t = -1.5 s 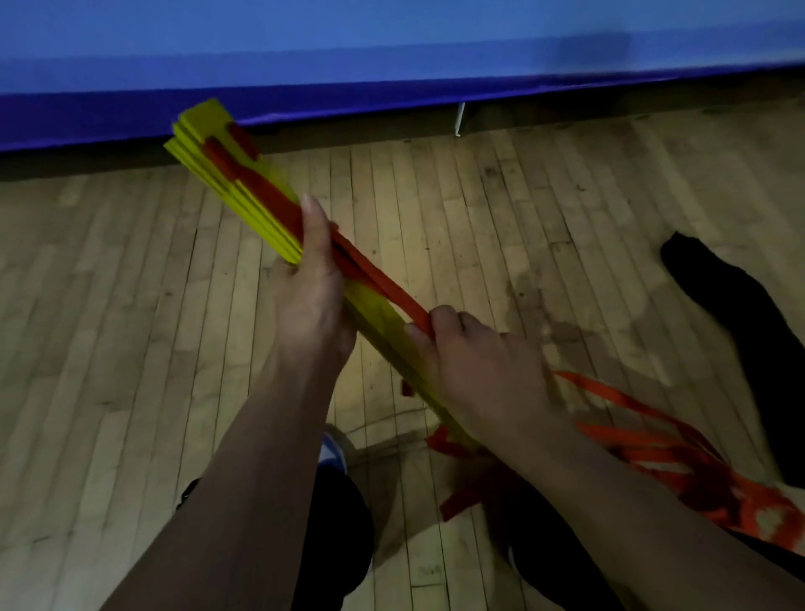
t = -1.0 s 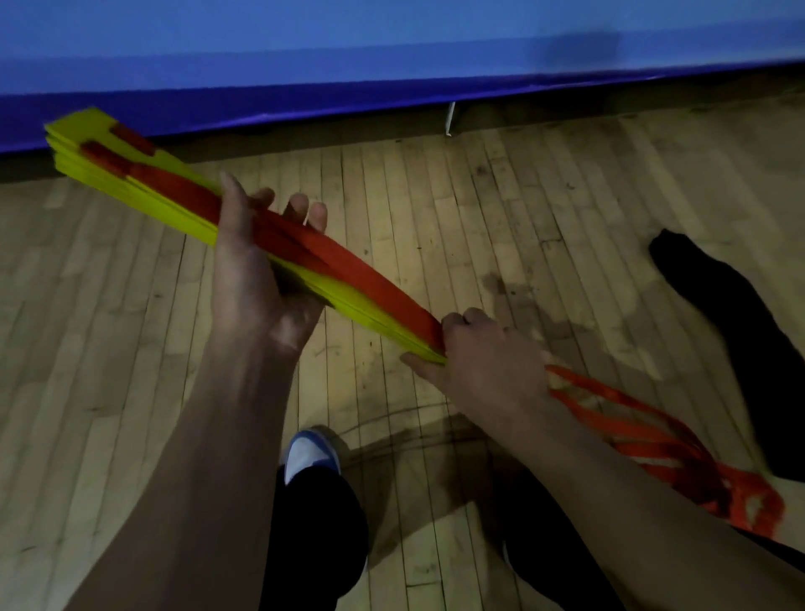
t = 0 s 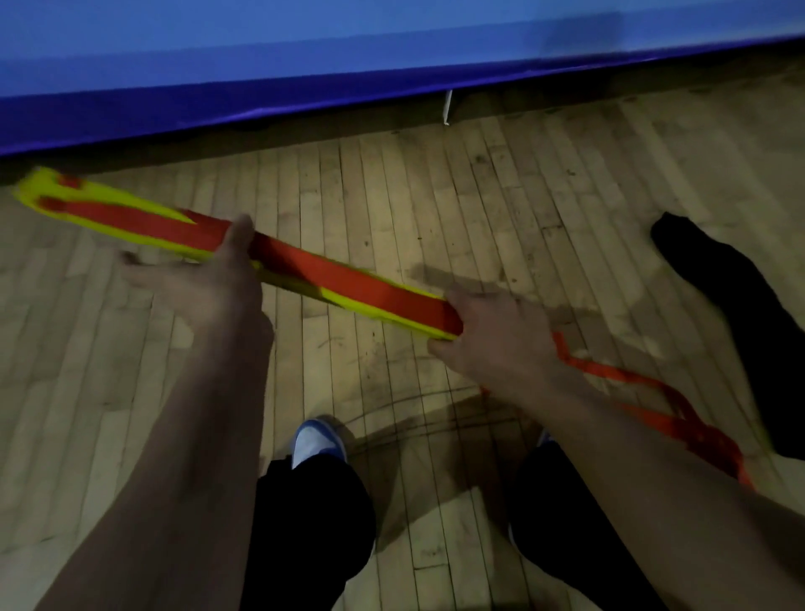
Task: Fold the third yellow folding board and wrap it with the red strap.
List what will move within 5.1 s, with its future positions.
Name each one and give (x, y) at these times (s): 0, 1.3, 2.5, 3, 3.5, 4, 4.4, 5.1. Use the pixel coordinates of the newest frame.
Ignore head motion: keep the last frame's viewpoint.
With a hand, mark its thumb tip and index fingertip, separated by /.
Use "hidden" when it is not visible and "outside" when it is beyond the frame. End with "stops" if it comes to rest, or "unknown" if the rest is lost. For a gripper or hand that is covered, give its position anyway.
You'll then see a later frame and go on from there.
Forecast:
yellow folding slats with red strap: (264, 258) outside hidden hidden hidden hidden hidden hidden
left hand: (240, 206)/(187, 234) outside unknown
right hand: (418, 332)/(436, 294) outside/(441, 461) unknown

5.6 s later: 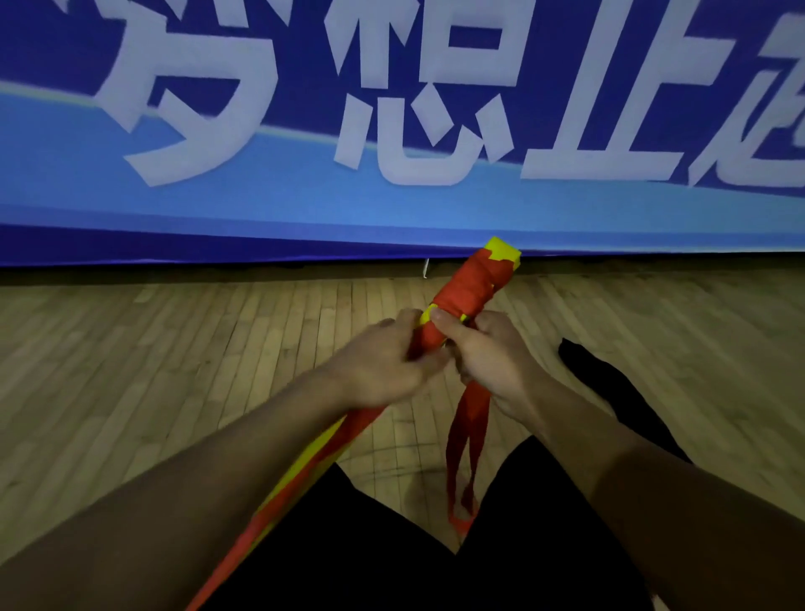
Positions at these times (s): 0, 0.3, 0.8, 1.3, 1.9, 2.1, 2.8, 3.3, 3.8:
yellow folding slats with red strap: (365, 409) (365, 400) (369, 410) (409, 333) (370, 398) (420, 333) (438, 359) (418, 383) (396, 426)
left hand: (451, 344)/(428, 320) (430, 349)/(430, 335) (445, 345)/(420, 324) (425, 367)/(404, 331) (414, 359)/(399, 322) (438, 368)/(415, 326) (450, 392)/(432, 349) (457, 395)/(427, 352) (441, 411)/(443, 411)
right hand: (431, 308)/(441, 336) (431, 303)/(437, 343) (435, 320)/(440, 344) (414, 291)/(415, 334) (427, 303)/(417, 335) (427, 286)/(418, 324) (428, 325)/(435, 357) (425, 308)/(434, 356) (444, 284)/(444, 341)

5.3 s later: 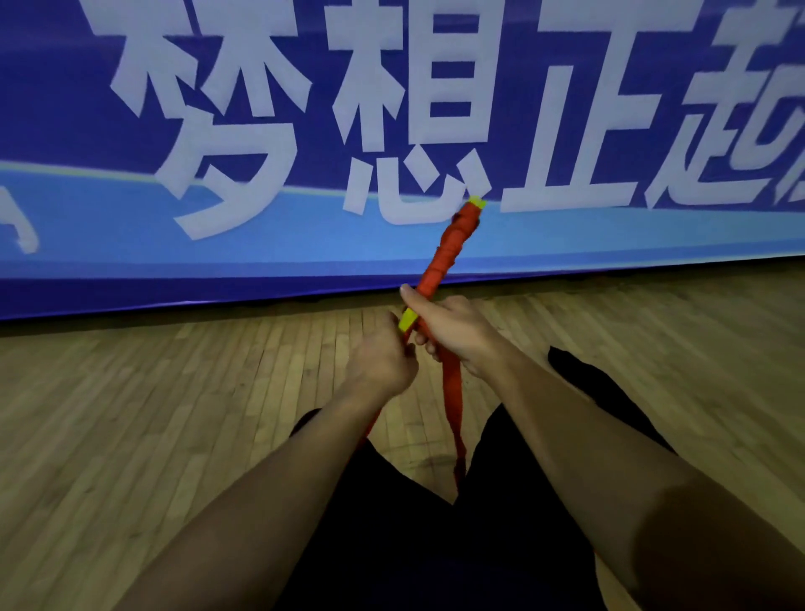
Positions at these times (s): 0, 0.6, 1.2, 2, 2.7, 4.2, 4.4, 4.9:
yellow folding slats with red strap: (405, 330) (401, 328) (398, 337) (404, 348) (422, 318) stops
left hand: (414, 345)/(398, 322) (408, 338)/(398, 320) (415, 332)/(406, 332) (440, 352)/(411, 301) (432, 343)/(412, 302) (439, 327)/(420, 310) (428, 332)/(426, 327) (429, 314)/(423, 327)
right hand: (404, 288)/(409, 324) (405, 280)/(408, 318) (407, 276)/(411, 318) (413, 297)/(419, 317) (441, 292)/(423, 311) (430, 298)/(432, 309) (431, 288)/(422, 311) (423, 290)/(428, 302)

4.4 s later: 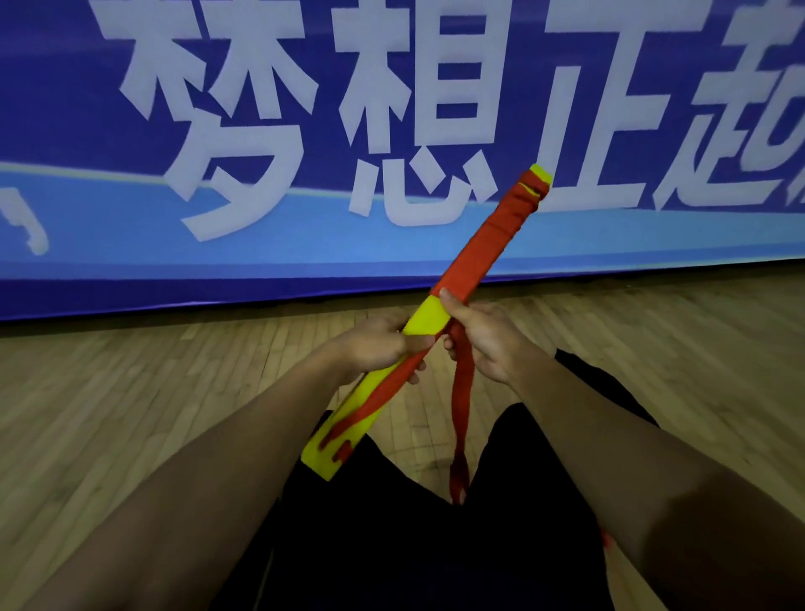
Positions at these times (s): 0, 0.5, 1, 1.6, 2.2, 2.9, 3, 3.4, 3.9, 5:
yellow folding slats with red strap: (430, 317) (435, 318) (424, 317) (442, 300) (441, 294) (448, 288) (451, 283) (450, 282) (460, 285) (449, 286)
left hand: (436, 333)/(434, 329) (437, 315)/(431, 329) (422, 321)/(414, 325) (432, 325)/(424, 311) (427, 315)/(414, 318) (429, 332)/(401, 319) (415, 323)/(390, 296) (415, 322)/(400, 307) (430, 303)/(410, 308) (435, 317)/(403, 297)
right hand: (439, 290)/(430, 313) (432, 291)/(436, 303) (431, 286)/(423, 322) (444, 275)/(437, 317) (430, 284)/(429, 319) (435, 275)/(435, 307) (433, 271)/(434, 307) (427, 271)/(426, 308) (452, 273)/(441, 299) (429, 286)/(429, 306)

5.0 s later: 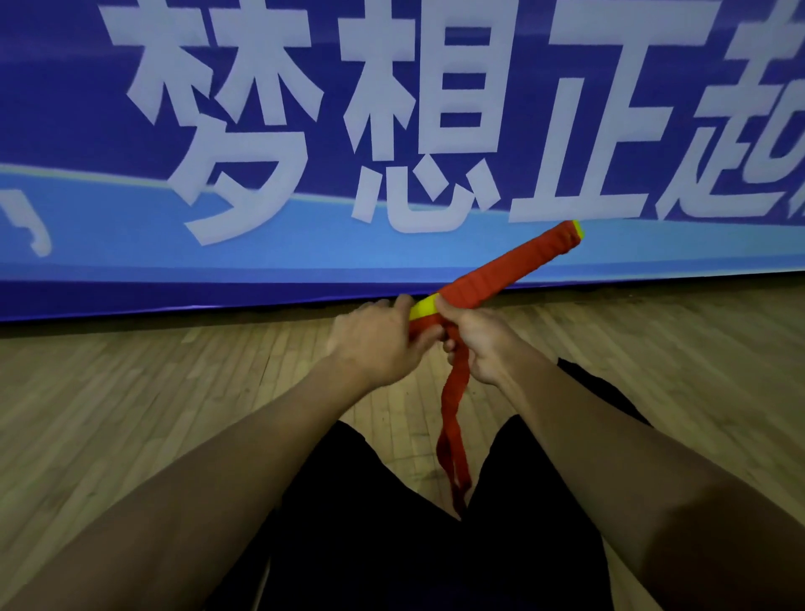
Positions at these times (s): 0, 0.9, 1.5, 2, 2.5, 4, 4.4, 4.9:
yellow folding slats with red strap: (453, 296) (454, 305) (409, 333) (363, 375) (376, 392) (383, 382) (389, 399) (377, 403)
left hand: (438, 328)/(406, 306) (408, 345)/(397, 317) (404, 364)/(416, 326) (413, 333)/(410, 319) (418, 360)/(410, 312) (414, 368)/(417, 309) (439, 379)/(423, 292) (427, 359)/(421, 292)
right hand: (432, 296)/(432, 316) (419, 305)/(413, 340) (423, 314)/(421, 340) (424, 304)/(426, 317) (419, 309)/(421, 326) (443, 313)/(439, 316) (434, 307)/(445, 326) (454, 294)/(464, 321)

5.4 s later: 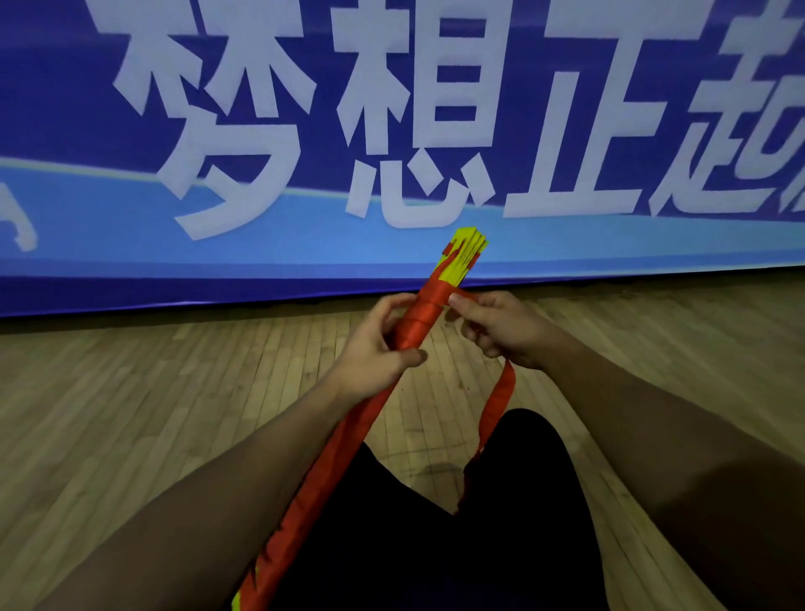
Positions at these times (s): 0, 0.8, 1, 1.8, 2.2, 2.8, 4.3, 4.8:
left hand: (425, 352)/(419, 297) (425, 366)/(447, 297) (418, 369)/(444, 312) (416, 345)/(434, 276) (454, 378)/(426, 287) (435, 381)/(413, 296) (441, 356)/(440, 326) (426, 359)/(435, 319)
right hand: (448, 294)/(448, 317) (453, 290)/(457, 304) (444, 308)/(454, 310) (438, 271)/(448, 293) (439, 271)/(462, 299) (446, 275)/(464, 297) (463, 278)/(472, 296) (463, 283)/(471, 301)

